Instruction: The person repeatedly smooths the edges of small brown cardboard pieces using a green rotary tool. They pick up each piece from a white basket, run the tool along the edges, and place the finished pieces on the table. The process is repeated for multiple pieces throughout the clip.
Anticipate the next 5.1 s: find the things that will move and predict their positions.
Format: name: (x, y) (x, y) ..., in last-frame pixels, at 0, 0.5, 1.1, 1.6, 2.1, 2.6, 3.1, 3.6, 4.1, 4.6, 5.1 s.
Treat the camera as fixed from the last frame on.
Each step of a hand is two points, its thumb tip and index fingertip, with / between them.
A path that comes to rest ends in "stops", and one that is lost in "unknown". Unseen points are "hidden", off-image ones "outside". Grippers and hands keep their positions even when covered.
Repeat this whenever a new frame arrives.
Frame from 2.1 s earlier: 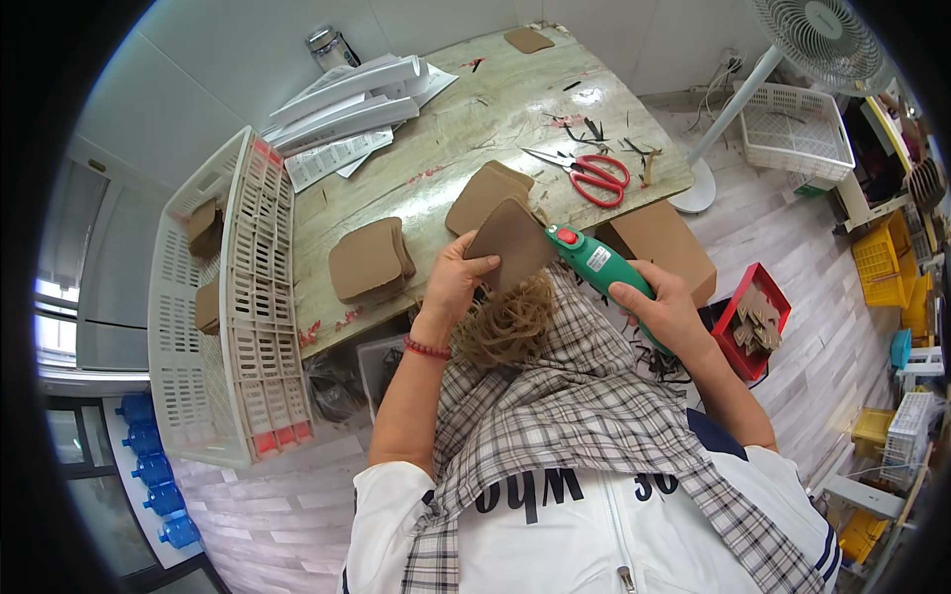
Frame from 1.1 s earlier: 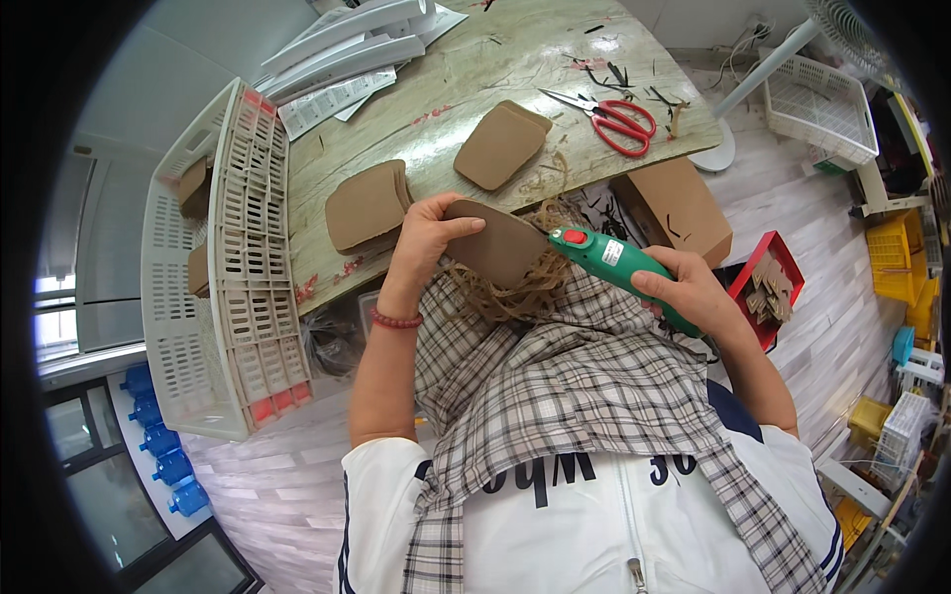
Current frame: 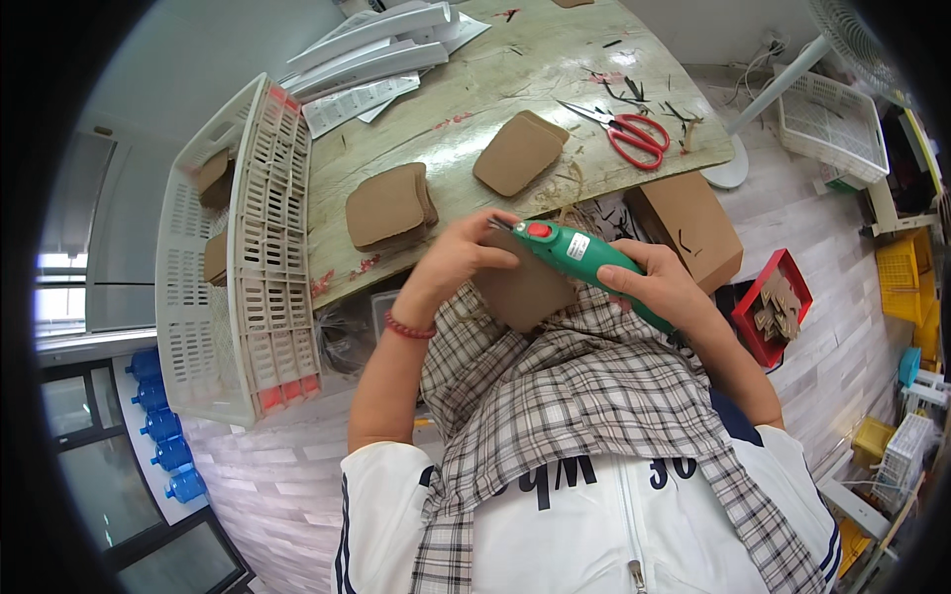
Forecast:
green rotary tool: (588, 257) (629, 243) (632, 240) (628, 219) (634, 215) (648, 203) (648, 238) (640, 241) (634, 260) (628, 268) (600, 262)
brown cardboard piece: (522, 282) (383, 200) stops
brown cardboard piece: (517, 154) (517, 154) (519, 140) (513, 121) (538, 134) (562, 168) (540, 193) (545, 232) (510, 233) (532, 253) (538, 292)
left hand: (503, 256)/(510, 224) (456, 166)/(433, 129) (517, 174)/(494, 164) (514, 137)/(496, 122) (540, 153)/(523, 135) (562, 189)/(547, 164) (523, 213)/(525, 176) (522, 242)/(531, 213) (487, 214)/(485, 202) (519, 235)/(520, 221) (526, 262)/(532, 236)
right hand: (602, 274)/(595, 272) (637, 253)/(630, 253) (640, 256)/(635, 254) (632, 234)/(628, 233) (638, 231)/(631, 229) (651, 218)/(644, 220) (658, 259)/(652, 252) (650, 259)/(642, 259) (647, 275)/(641, 277) (638, 283)/(633, 282) (613, 278)/(605, 273)

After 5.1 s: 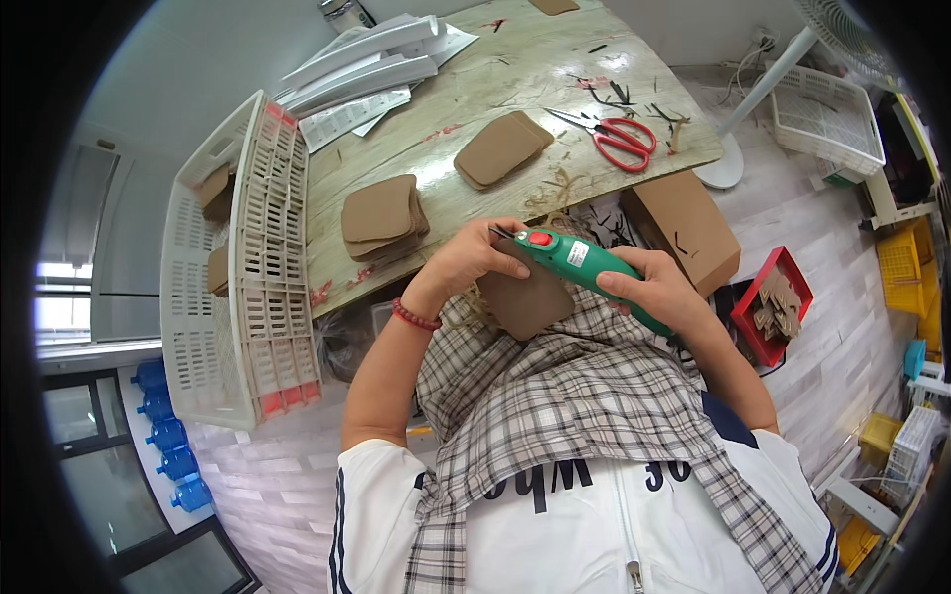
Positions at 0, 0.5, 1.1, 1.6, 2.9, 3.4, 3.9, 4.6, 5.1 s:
green rotary tool: (588, 264) (615, 248) (625, 242) (625, 222) (659, 225) (647, 241) (646, 259) (626, 273) (601, 256)
brown cardboard piece: (525, 294) (381, 209) stops
brown cardboard piece: (499, 148) (499, 148) (515, 151) (511, 129) (551, 177) (561, 214) (530, 239) (545, 264) (486, 263)
left hand: (518, 266)/(523, 241) (425, 173)/(409, 140) (505, 174)/(482, 167) (513, 148)/(496, 131) (536, 196)/(530, 167) (539, 231)/(543, 198) (509, 231)/(510, 212) (532, 248)/(532, 235) (473, 243)/(475, 229)
right hand: (601, 279)/(595, 276) (623, 261)/(615, 259) (633, 253)/(628, 253) (628, 238)/(625, 238) (669, 239)/(660, 243) (654, 258)/(650, 257) (656, 270)/(649, 273) (635, 289)/(630, 287) (610, 270)/(606, 269)

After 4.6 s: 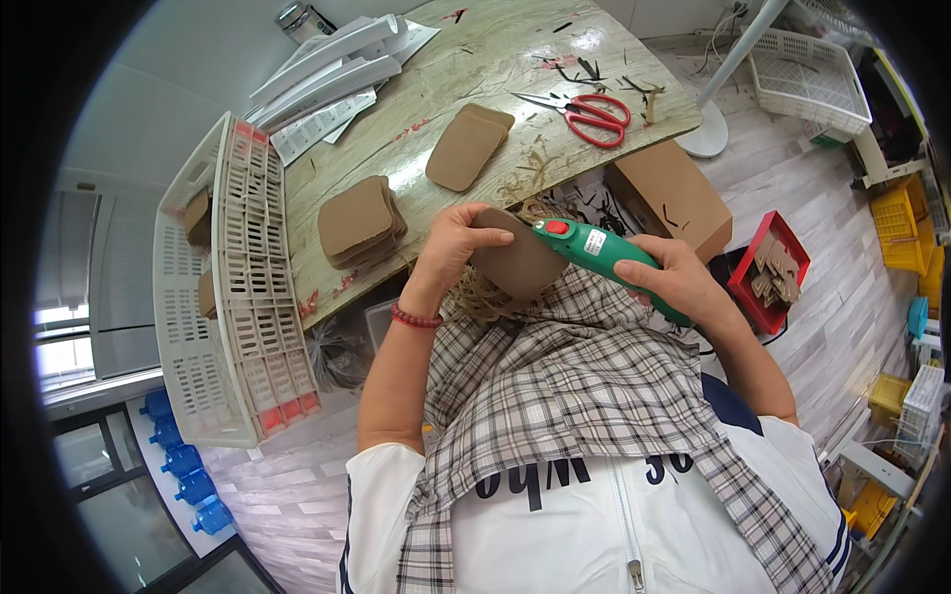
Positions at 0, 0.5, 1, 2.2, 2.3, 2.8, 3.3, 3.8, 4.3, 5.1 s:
green rotary tool: (608, 254) (580, 238) (602, 242) (605, 209) (604, 206) (605, 200) (617, 181) (632, 217) (621, 221) (615, 248)
brown cardboard piece: (517, 254) (454, 260) (341, 217) stops
brown cardboard piece: (467, 148) (467, 148) (467, 148) (461, 133) (464, 130) (492, 128) (528, 152) (509, 181) (531, 220) (491, 233)
left hand: (510, 237)/(509, 224) (448, 239)/(449, 224) (347, 186)/(319, 168) (463, 145)/(455, 134) (469, 142)/(459, 129) (502, 145)/(482, 127) (539, 170)/(520, 146) (501, 198)/(501, 168) (513, 231)/(522, 202) (482, 215)/(481, 203)
right hand: (618, 269)/(614, 267) (590, 253)/(587, 251) (612, 257)/(608, 254) (610, 228)/(609, 225) (608, 226)/(607, 223) (609, 214)/(606, 215) (617, 194)/(613, 196) (640, 230)/(636, 230) (630, 236)/(626, 235) (626, 259)/(620, 260)

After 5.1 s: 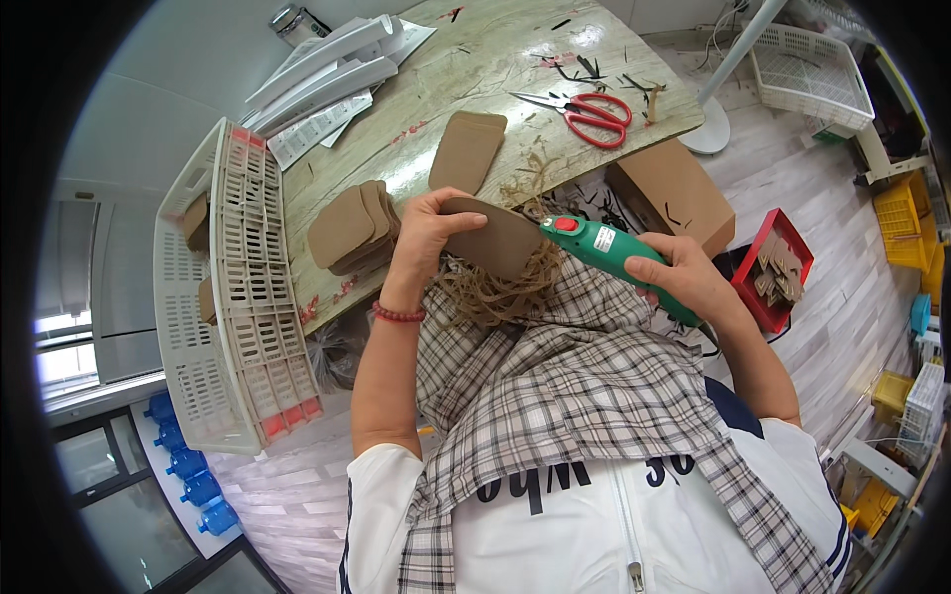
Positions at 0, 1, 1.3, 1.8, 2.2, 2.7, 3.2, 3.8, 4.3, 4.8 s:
green rotary tool: (617, 252) (584, 242) (610, 235) (611, 230) (608, 226) (606, 215) (597, 213) (608, 186) (626, 222) (611, 225)
brown cardboard piece: (490, 238) (345, 222) (338, 217) stops
brown cardboard piece: (467, 153) (467, 153) (467, 153) (484, 159) (497, 170) (459, 156) (470, 141) (519, 163) (505, 189) (526, 227)
left hand: (481, 219)/(479, 207) (327, 215)/(315, 192) (424, 175)/(400, 146) (469, 172)/(443, 157) (495, 189)/(456, 173) (458, 161)/(446, 164) (471, 155)/(451, 139) (526, 178)/(509, 153) (495, 199)/(493, 168) (512, 235)/(519, 204)
right hand: (627, 264)/(622, 264) (597, 254)/(588, 251) (621, 250)/(613, 247) (619, 246)/(616, 245) (615, 242)/(614, 243) (611, 232)/(609, 228) (600, 231)/(599, 226) (611, 203)/(608, 201) (634, 236)/(630, 234) (621, 242)/(616, 238)

